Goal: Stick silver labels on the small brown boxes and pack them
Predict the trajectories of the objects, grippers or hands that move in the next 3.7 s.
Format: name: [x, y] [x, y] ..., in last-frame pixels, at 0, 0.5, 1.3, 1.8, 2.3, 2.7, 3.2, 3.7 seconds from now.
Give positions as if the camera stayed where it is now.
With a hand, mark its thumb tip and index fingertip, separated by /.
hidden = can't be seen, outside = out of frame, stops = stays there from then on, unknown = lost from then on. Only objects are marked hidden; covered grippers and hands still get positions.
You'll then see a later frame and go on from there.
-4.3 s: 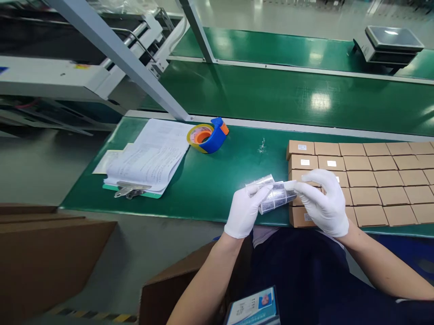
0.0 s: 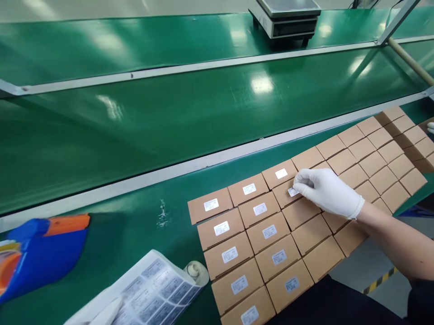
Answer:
right hand: [296, 187]/[297, 194] [294, 188]/[298, 190] outside outside outside outside unknown

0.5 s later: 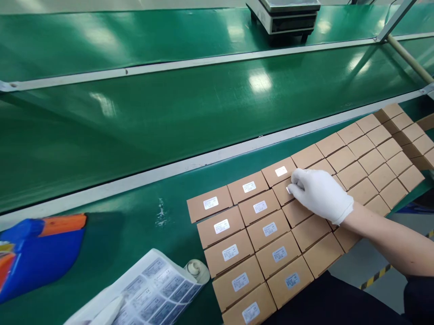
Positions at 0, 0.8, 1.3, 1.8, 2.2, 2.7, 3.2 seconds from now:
right hand: [294, 185]/[298, 188] outside outside outside outside unknown

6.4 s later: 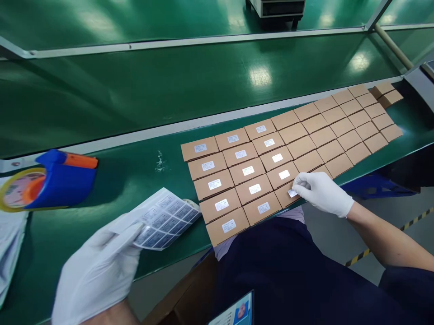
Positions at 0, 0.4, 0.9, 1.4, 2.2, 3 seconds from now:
sheet of silver labels: [165, 219] [165, 220] [160, 226] [132, 246] [126, 251] [105, 263]
small silver label: [292, 192] [291, 193] [281, 201] [265, 213] stops
left hand: [147, 226]/[139, 225] [148, 228]/[140, 223] [141, 234]/[132, 227] [107, 256]/[113, 231] [108, 255]/[117, 249] [102, 246]/[134, 233]
right hand: [294, 188]/[295, 195] [293, 190]/[296, 196] [261, 191]/[264, 197] [133, 248]/[133, 229] [129, 239]/[149, 228] [129, 235]/[19, 255]

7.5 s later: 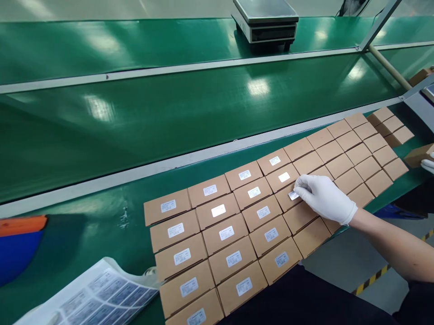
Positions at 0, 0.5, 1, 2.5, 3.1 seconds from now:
right hand: [299, 188]/[300, 196] [301, 188]/[313, 184] outside outside unknown

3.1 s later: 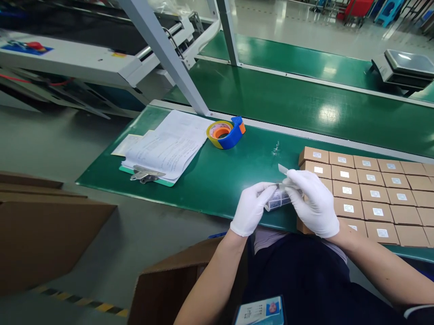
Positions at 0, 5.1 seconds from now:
sheet of silver labels: [278, 197] [273, 166]
small silver label: [283, 169] [431, 235]
left hand: [276, 186]/[280, 188] [313, 131]/[296, 121]
right hand: [291, 189]/[283, 169] outside

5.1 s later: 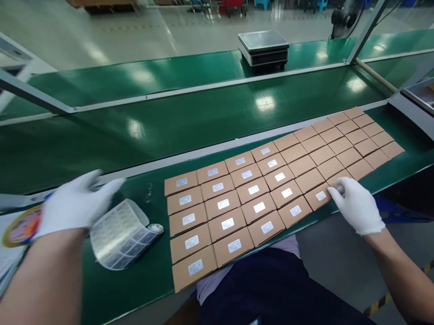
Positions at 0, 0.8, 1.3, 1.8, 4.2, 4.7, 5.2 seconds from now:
row of small brown boxes: [279, 177] [263, 188] [269, 186] hidden hidden hidden hidden
row of small brown boxes: [253, 190] [253, 190] [253, 190] [253, 190] [253, 190] [257, 167] outside
left hand: [143, 166]/[125, 160] [256, 163]/[246, 168] [258, 158]/[243, 169] unknown
right hand: [326, 191]/[330, 190] [247, 241]/[262, 210] [270, 216]/[280, 194] unknown

